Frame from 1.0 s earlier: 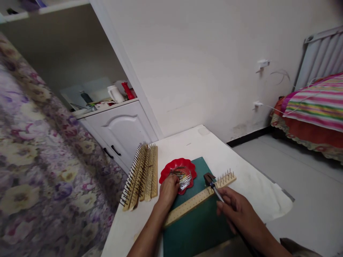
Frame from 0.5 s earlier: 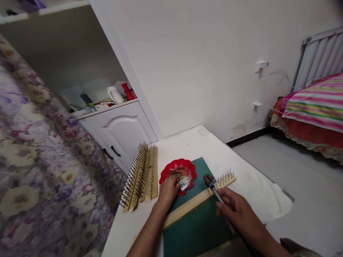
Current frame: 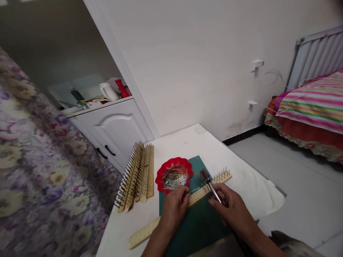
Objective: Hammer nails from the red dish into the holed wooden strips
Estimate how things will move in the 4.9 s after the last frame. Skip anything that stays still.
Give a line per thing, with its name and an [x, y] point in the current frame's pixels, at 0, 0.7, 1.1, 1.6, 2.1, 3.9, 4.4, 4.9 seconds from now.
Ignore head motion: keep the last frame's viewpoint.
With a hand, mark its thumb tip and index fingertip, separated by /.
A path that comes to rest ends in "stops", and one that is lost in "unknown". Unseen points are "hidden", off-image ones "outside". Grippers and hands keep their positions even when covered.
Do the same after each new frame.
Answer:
metal nail: [190, 191] [207, 201] [198, 193] [200, 188] [201, 189] hidden hidden hidden
left hand: [188, 194]/[190, 198] [205, 201]/[204, 201] [197, 193]/[197, 193] [199, 188]/[200, 190] [199, 188]/[201, 190] [180, 178]/[182, 179] stops

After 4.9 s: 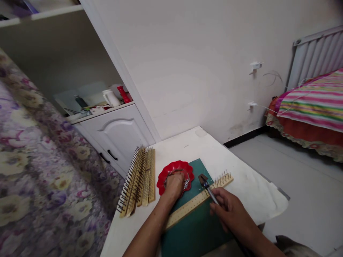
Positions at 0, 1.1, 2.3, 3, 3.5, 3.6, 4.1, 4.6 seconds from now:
claw hammer: [215, 200] [218, 200] [222, 196] [217, 210] [218, 202] [218, 199] [216, 198] [215, 198]
metal nail: hidden [211, 204] [203, 194] [204, 195] [202, 195] hidden hidden hidden
left hand: [182, 181]/[183, 181] [209, 209]/[214, 213] [203, 196]/[205, 197] [201, 197]/[203, 199] [201, 199]/[203, 199] [199, 203]/[201, 203] [179, 183]/[182, 184] [181, 180]/[183, 182]
right hand: [210, 202]/[208, 198] [210, 200]/[212, 197] [216, 196]/[215, 191] [212, 213]/[207, 207] [213, 205]/[210, 198] [212, 201]/[211, 195] [211, 199]/[210, 195] [209, 199]/[208, 197]

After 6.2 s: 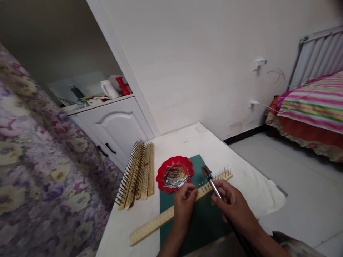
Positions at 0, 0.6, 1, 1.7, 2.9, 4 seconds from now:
claw hammer: [218, 194] [217, 196] [211, 201] [211, 201] [215, 193] [217, 195]
left hand: [196, 190]/[196, 191] [198, 188]/[198, 190] [197, 188]/[199, 190] [196, 189]/[199, 190] [181, 178]/[182, 180] [202, 203]/[202, 206]
right hand: [211, 195]/[210, 186] [211, 197]/[208, 188] [206, 205]/[202, 197] [205, 204]/[200, 196] [210, 196]/[207, 190] [210, 195]/[209, 187]

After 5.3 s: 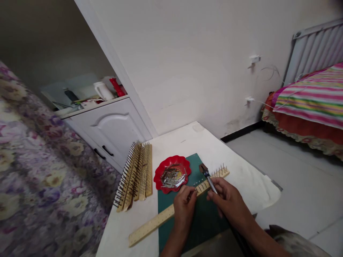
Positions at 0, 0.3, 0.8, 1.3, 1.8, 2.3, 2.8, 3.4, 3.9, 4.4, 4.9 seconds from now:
claw hammer: [215, 191] [214, 194] [210, 203] [212, 197] [211, 195] [211, 194] [212, 194] stops
metal nail: hidden hidden hidden hidden hidden hidden hidden [201, 201] [202, 199] [192, 191] [193, 190]
left hand: [196, 191]/[198, 194] [196, 191]/[198, 194] [196, 191]/[198, 195] [195, 193]/[197, 195] [171, 183]/[171, 184] [171, 181]/[172, 183] [200, 210]/[204, 213] [199, 202]/[197, 203] [198, 201]/[198, 200] [191, 189]/[193, 191] [193, 189]/[195, 191]
right hand: [208, 190]/[207, 185] [208, 196]/[206, 191] [209, 210]/[200, 201] [208, 202]/[202, 194] [206, 198]/[203, 194] [206, 199]/[204, 194] [206, 199]/[204, 188] [204, 199]/[205, 189] [203, 197]/[204, 189] [206, 192]/[207, 188] [206, 193]/[206, 187]

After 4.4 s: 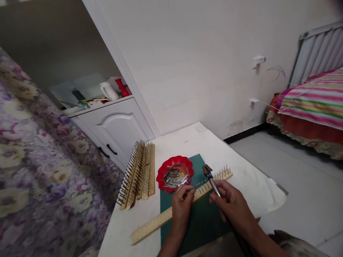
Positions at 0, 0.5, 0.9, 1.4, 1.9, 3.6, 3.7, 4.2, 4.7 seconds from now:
claw hammer: [218, 193] [217, 194] [209, 204] [207, 204] [217, 193] [216, 192] [216, 192] [216, 198] [220, 198]
holed wooden strip, partly nailed: [171, 213] [171, 213] [171, 213] [171, 213] [189, 200] [181, 204] stops
left hand: [194, 190]/[196, 192] [196, 190]/[197, 192] [195, 191]/[197, 194] [194, 192]/[196, 193] [192, 203]/[194, 197] unknown
right hand: [209, 192]/[210, 189] [210, 194]/[209, 187] [203, 206]/[200, 199] [204, 207]/[200, 203] [211, 193]/[209, 187] [211, 193]/[209, 187] [210, 193]/[209, 187] [207, 201]/[208, 194] [209, 199]/[212, 191]

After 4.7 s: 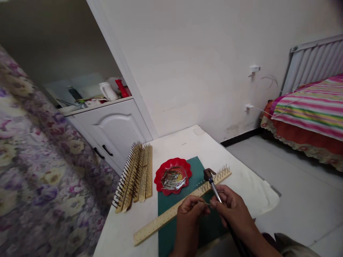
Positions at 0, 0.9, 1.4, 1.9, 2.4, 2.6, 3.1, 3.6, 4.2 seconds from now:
claw hammer: [219, 198] [223, 194] [220, 195] [213, 203] [212, 204] [215, 200] [216, 195] stops
metal nail: [207, 204] [199, 191] [199, 191] [200, 192] [200, 193] [201, 192] hidden hidden hidden
left hand: [204, 204]/[204, 204] [199, 192]/[200, 194] [199, 191]/[201, 194] [198, 193]/[200, 196] [198, 193]/[200, 198] [199, 193]/[201, 195] [186, 192]/[188, 194] [179, 181]/[180, 182] [178, 179]/[179, 180]
right hand: [209, 200]/[211, 192] [215, 190]/[215, 186] [213, 194]/[212, 188] [208, 208]/[203, 200] [209, 207]/[204, 200] [210, 203]/[206, 196] [210, 196]/[209, 191] [209, 197]/[207, 193] [208, 197]/[206, 194]

